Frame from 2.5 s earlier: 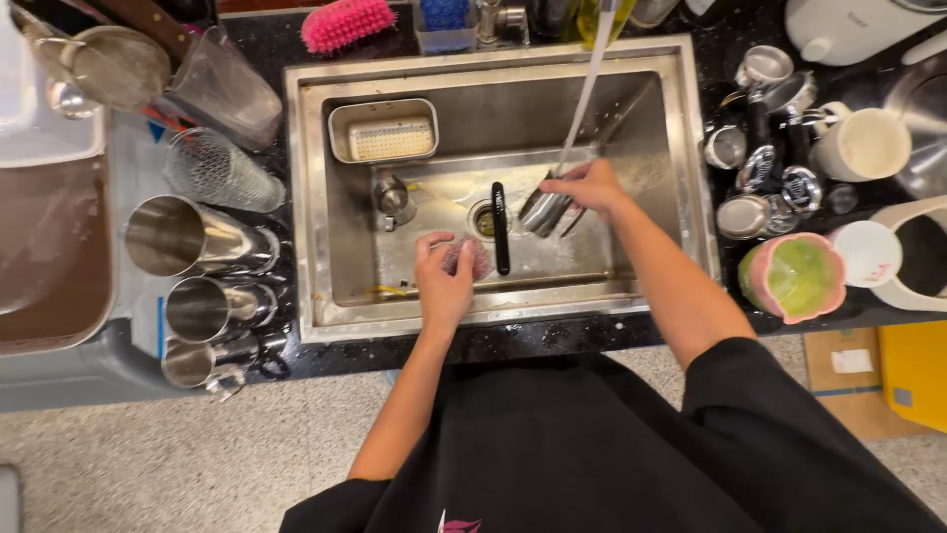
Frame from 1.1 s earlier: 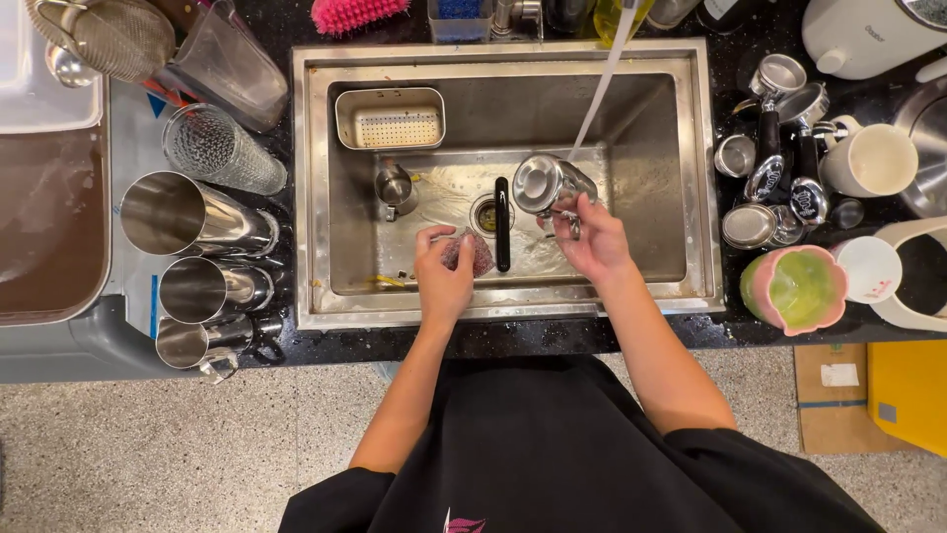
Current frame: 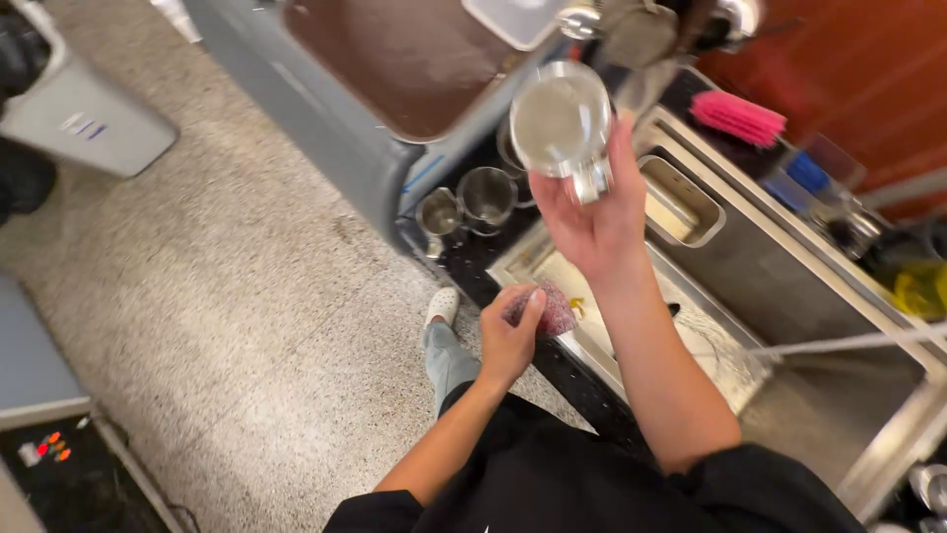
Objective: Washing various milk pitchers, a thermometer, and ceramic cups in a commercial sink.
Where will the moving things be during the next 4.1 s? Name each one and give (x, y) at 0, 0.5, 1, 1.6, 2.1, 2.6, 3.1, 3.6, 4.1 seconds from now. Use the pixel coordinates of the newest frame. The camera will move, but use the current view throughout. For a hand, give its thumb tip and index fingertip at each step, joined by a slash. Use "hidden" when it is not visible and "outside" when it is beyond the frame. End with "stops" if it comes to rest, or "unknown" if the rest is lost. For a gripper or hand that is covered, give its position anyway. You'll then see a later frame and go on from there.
tall steel milk pitcher: (561, 121) (451, 49) (450, 32) (434, 50) (466, 43) (458, 51) stops
black rod-shaped tool: (672, 309) (672, 309) (672, 309) (672, 309) (672, 309) (672, 309) (672, 309) (643, 338) (642, 332)
pink scouring sponge: (547, 311) (513, 312) (518, 314) (519, 312) (510, 288) (502, 275) (608, 299) (623, 314) (629, 315)
left hand: (539, 295)/(541, 295) (503, 296)/(505, 305) (511, 298)/(511, 302) (510, 296)/(511, 306) (501, 279)/(507, 284) (504, 274)/(504, 282) (617, 306)/(603, 299) (631, 317)/(624, 311) (639, 318)/(627, 315)
right hand: (629, 120)/(579, 96) (460, 66)/(457, 56) (481, 37)/(460, 71) (474, 76)/(465, 72) (496, 71)/(486, 79) (522, 78)/(484, 91) (711, 316)/(704, 316) (657, 368)/(643, 335) (655, 350)/(669, 347)

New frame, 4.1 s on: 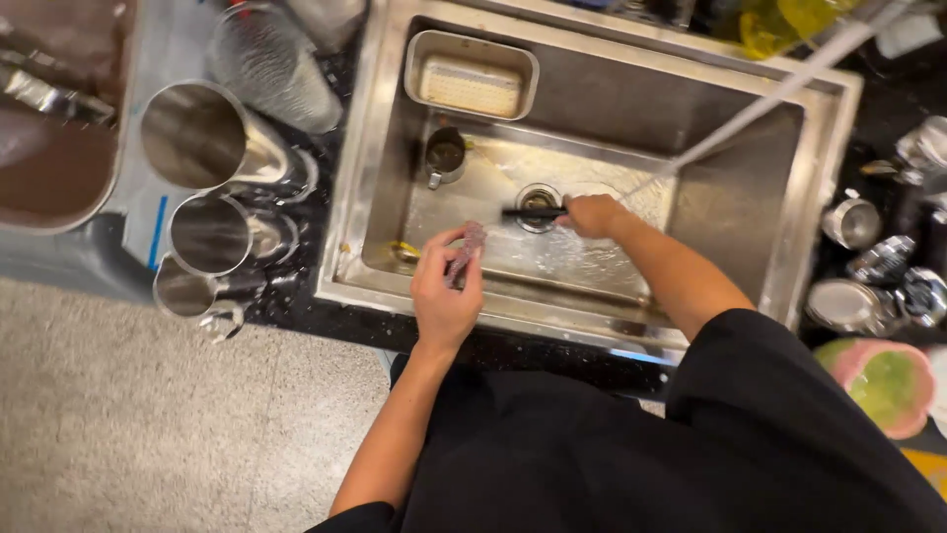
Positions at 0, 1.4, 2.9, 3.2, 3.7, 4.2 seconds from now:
black rod-shaped tool: (539, 213) (592, 246) (591, 261) (604, 262) (602, 219) (608, 228)
pink scouring sponge: (465, 255) (604, 238) (593, 183) (617, 180) (618, 206) (631, 232)
left hand: (477, 250)/(462, 257) (605, 234)/(618, 221) (606, 176)/(589, 197) (641, 186)/(621, 200) (649, 211)/(633, 220) (634, 243)/(629, 243)
right hand: (558, 224)/(570, 211) (593, 290)/(600, 282) (594, 323)/(609, 338) (583, 328)/(596, 338) (594, 282)/(610, 280) (608, 306)/(630, 272)

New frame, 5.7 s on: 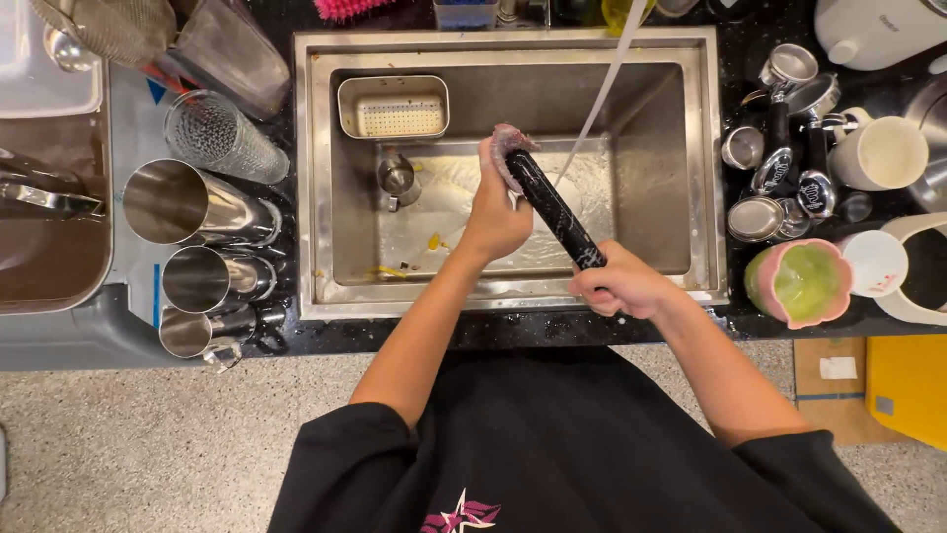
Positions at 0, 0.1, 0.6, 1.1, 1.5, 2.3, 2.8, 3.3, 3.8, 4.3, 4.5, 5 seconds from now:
black rod-shaped tool: (559, 215) (557, 216) (557, 195) (558, 187) (602, 140) (587, 107) (581, 115) (582, 148) (573, 163) (561, 134) (545, 116) (551, 81)
pink scouring sponge: (507, 150) (512, 149) (553, 158) (555, 182) (484, 218) (469, 238) stops
left hand: (531, 190)/(517, 133) (540, 199)/(523, 143) (578, 168)/(591, 186) (537, 177)/(563, 198) (481, 223)/(479, 221) (463, 244)/(456, 240) stops
right hand: (573, 289)/(593, 284) (569, 283)/(589, 285) (551, 282)/(570, 281) (549, 242)/(552, 235) (591, 164)/(584, 170) (566, 138)/(571, 119) (580, 112)/(565, 113) (583, 113)/(573, 152) (563, 159)/(562, 143) (547, 133)/(550, 126) (536, 109)/(535, 109) (540, 61)/(541, 73)

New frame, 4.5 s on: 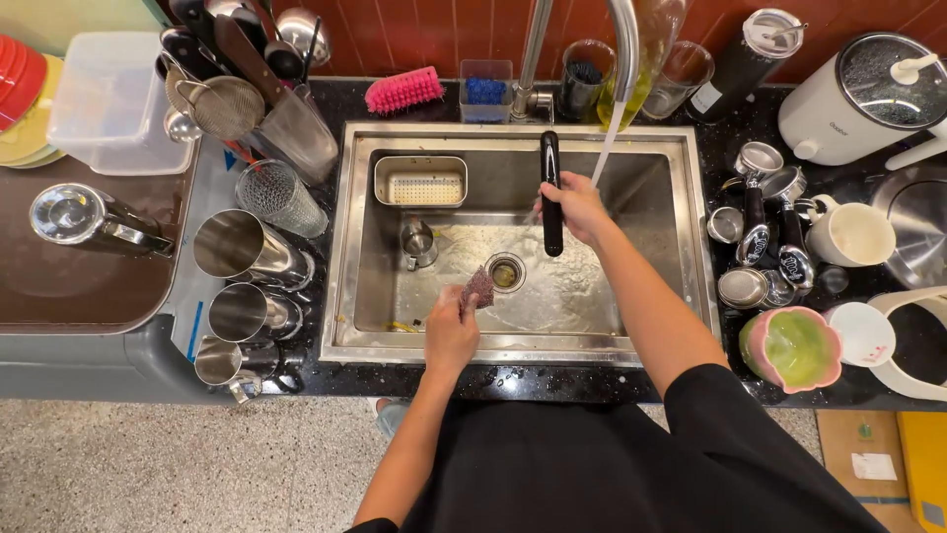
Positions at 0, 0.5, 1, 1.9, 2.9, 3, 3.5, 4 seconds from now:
black rod-shaped tool: (550, 192) (555, 165) (540, 196) (518, 264) (134, 272) stops
pink scouring sponge: (478, 289) (477, 293) (476, 292) (461, 280) (408, 314) (404, 315) (395, 304) (421, 282)
left hand: (473, 295)/(469, 292) (474, 296)/(473, 297) (473, 295)/(472, 295) (458, 288)/(458, 286) (398, 316)/(411, 305) (395, 316)/(408, 303) (393, 300)/(403, 294) (431, 278)/(417, 286)
right hand: (543, 186)/(542, 185) (547, 148)/(548, 157) (531, 185)/(531, 182) (523, 298)/(520, 233) (186, 297)/(143, 272) (186, 306)/(144, 276) (280, 264)/(266, 260) (494, 267)/(493, 259)

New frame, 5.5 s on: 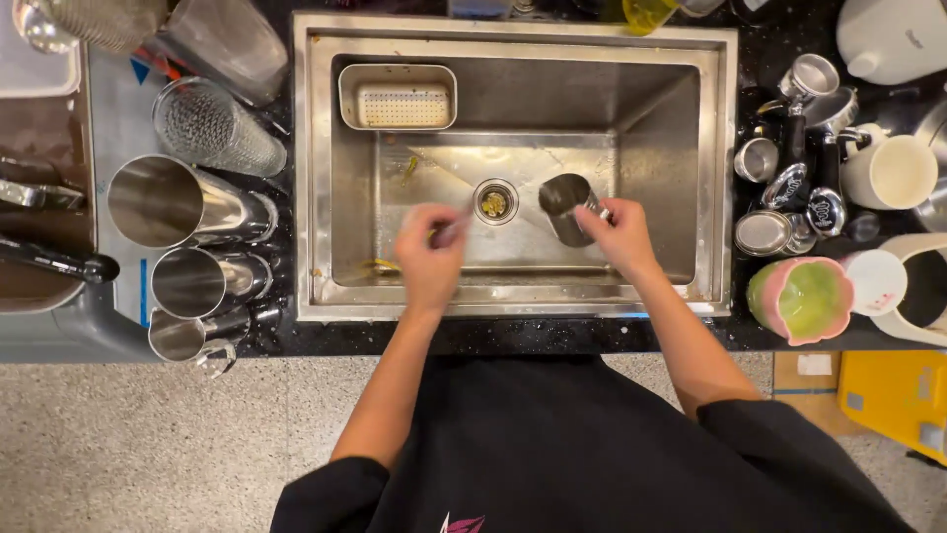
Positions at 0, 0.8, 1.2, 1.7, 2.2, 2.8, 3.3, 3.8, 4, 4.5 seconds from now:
pink scouring sponge: (450, 230) hidden hidden hidden hidden (598, 261) (625, 227) (609, 223) (589, 207) (609, 239)
steel milk pitcher: (571, 209) (604, 249) (608, 249) (607, 245) (624, 242) (628, 251) (624, 242) (632, 224) (673, 246) (672, 229)
left hand: (464, 221)/(454, 217) (552, 280)/(568, 279) (545, 288)/(554, 280) (558, 297)/(563, 280) (594, 305)/(583, 279) (593, 297)/(589, 271) (585, 252)/(612, 240) (601, 236)/(610, 227) (603, 222)/(609, 212) (608, 256)/(618, 248)
right hand: (579, 214)/(586, 226) (595, 272)/(600, 254) (590, 272)/(600, 263) (583, 265)/(600, 256) (603, 266)/(648, 274) (626, 259)/(635, 261) (617, 243)/(644, 253) (622, 236)/(638, 233) (623, 246)/(676, 192) (685, 213)/(672, 190)

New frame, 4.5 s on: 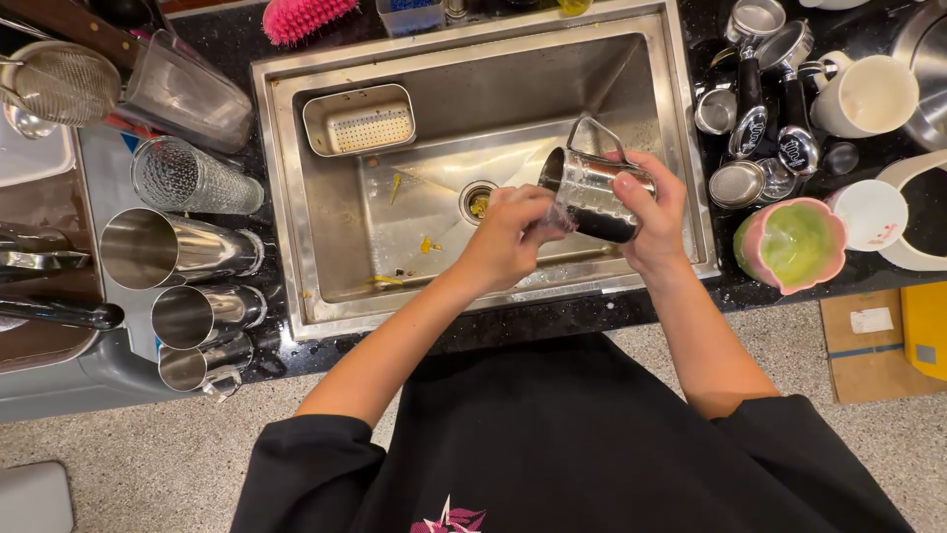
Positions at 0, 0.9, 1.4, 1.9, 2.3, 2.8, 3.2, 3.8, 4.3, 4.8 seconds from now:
pink scouring sponge: (556, 218) (537, 223) (508, 171) (508, 164) (524, 183) (494, 173) (503, 142) (537, 180) (529, 198) (534, 196)
steel milk pitcher: (595, 195) (572, 187) (546, 172) (538, 165) (567, 166) (561, 146) (554, 177) (564, 174) (581, 184) (586, 169)
left hand: (559, 234)/(566, 224) (543, 238)/(550, 233) (533, 185)/(506, 150) (570, 180)/(509, 142) (593, 207)/(568, 161) (538, 168)/(505, 127) (574, 166)/(547, 96) (572, 196)/(520, 139) (545, 210)/(535, 171) (547, 216)/(519, 167)
right hand: (623, 179)/(612, 159) (602, 165)/(583, 152) (569, 189)/(582, 174) (592, 160)/(568, 158) (588, 148)/(547, 139) (593, 166)/(555, 163) (589, 164)/(558, 189) (610, 166)/(556, 156) (629, 164)/(580, 148) (625, 158)/(582, 136)

